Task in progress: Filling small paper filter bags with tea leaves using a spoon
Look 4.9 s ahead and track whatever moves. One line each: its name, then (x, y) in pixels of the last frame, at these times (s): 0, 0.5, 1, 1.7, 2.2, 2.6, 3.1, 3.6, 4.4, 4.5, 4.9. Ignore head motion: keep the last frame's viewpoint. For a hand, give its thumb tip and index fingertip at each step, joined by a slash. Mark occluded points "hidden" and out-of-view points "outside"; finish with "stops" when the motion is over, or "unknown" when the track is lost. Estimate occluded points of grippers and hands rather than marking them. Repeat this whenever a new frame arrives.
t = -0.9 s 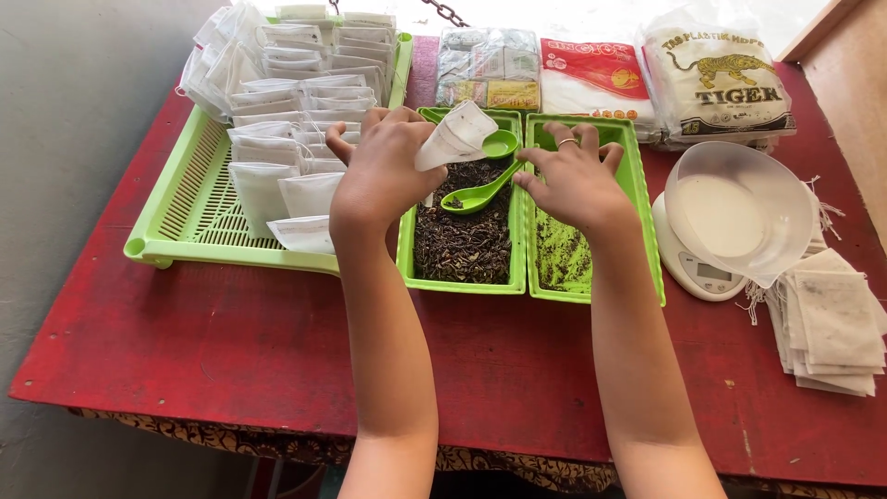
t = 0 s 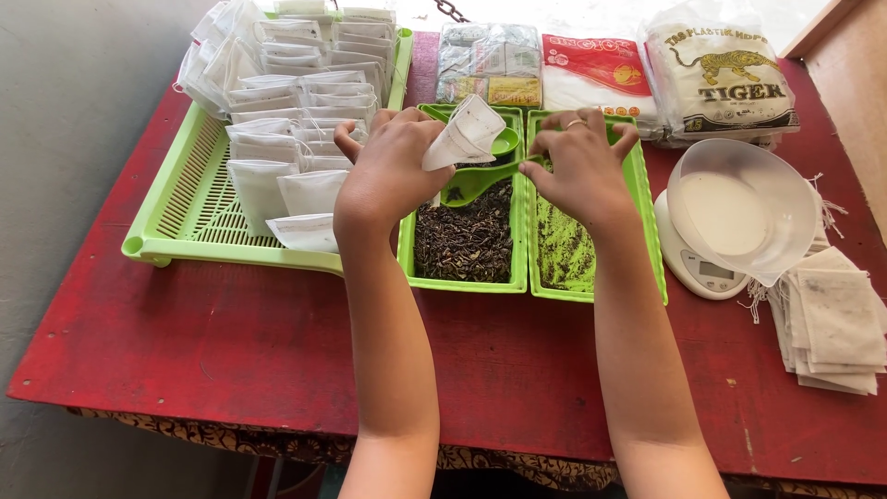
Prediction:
white paper filter bag: (462, 134) (462, 135) (463, 134) (463, 134) (459, 138) (456, 149) (477, 154) (462, 142) (456, 135) (459, 134) (475, 134)
green long-handled plastic spoon: (486, 177) (480, 167) (489, 188) (502, 190) (544, 141) (559, 125) (541, 113) (522, 90) (497, 198) stops
left hand: (448, 170)/(448, 148) (437, 166)/(447, 164) (437, 165)/(451, 164) (448, 171)/(448, 151) (430, 174)/(442, 173) (422, 187)/(426, 178) (472, 188)/(455, 191) (473, 174)/(456, 170) (460, 172)/(443, 150) (463, 173)/(446, 150) (484, 168)/(464, 160)
right hand: (528, 167)/(532, 165) (498, 155)/(500, 149) (496, 167)/(499, 170) (539, 156)/(534, 163) (600, 104)/(602, 106) (649, 85)/(635, 95) (598, 89)/(595, 100) (581, 93)/(574, 94) (542, 182)/(542, 194) (537, 179)/(541, 182) (486, 155)/(497, 131)

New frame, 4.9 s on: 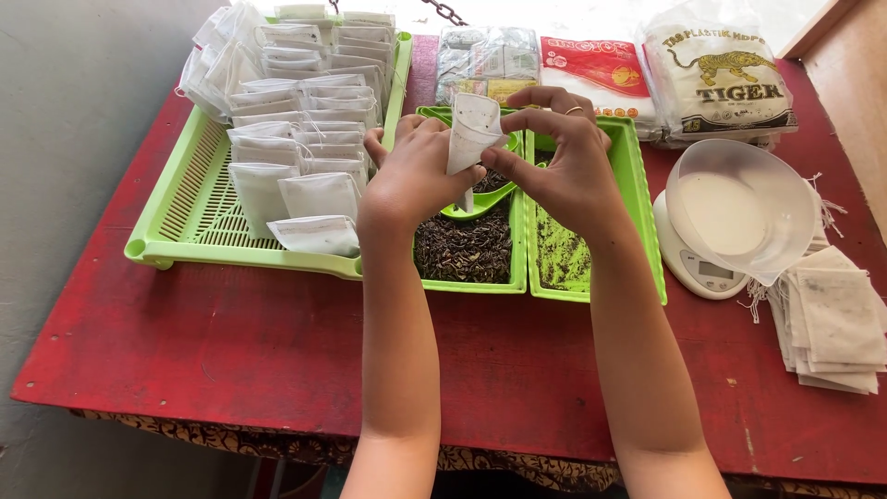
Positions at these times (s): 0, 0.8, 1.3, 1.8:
white paper filter bag: (473, 136) (501, 131) (501, 111) (524, 95)
left hand: (482, 169)/(462, 162) (501, 181)/(491, 158) (509, 167)/(506, 149) (498, 156)/(494, 149)
right hand: (483, 156)/(494, 133) (553, 100)/(557, 101) (516, 158)/(512, 124) (517, 141)/(532, 135)

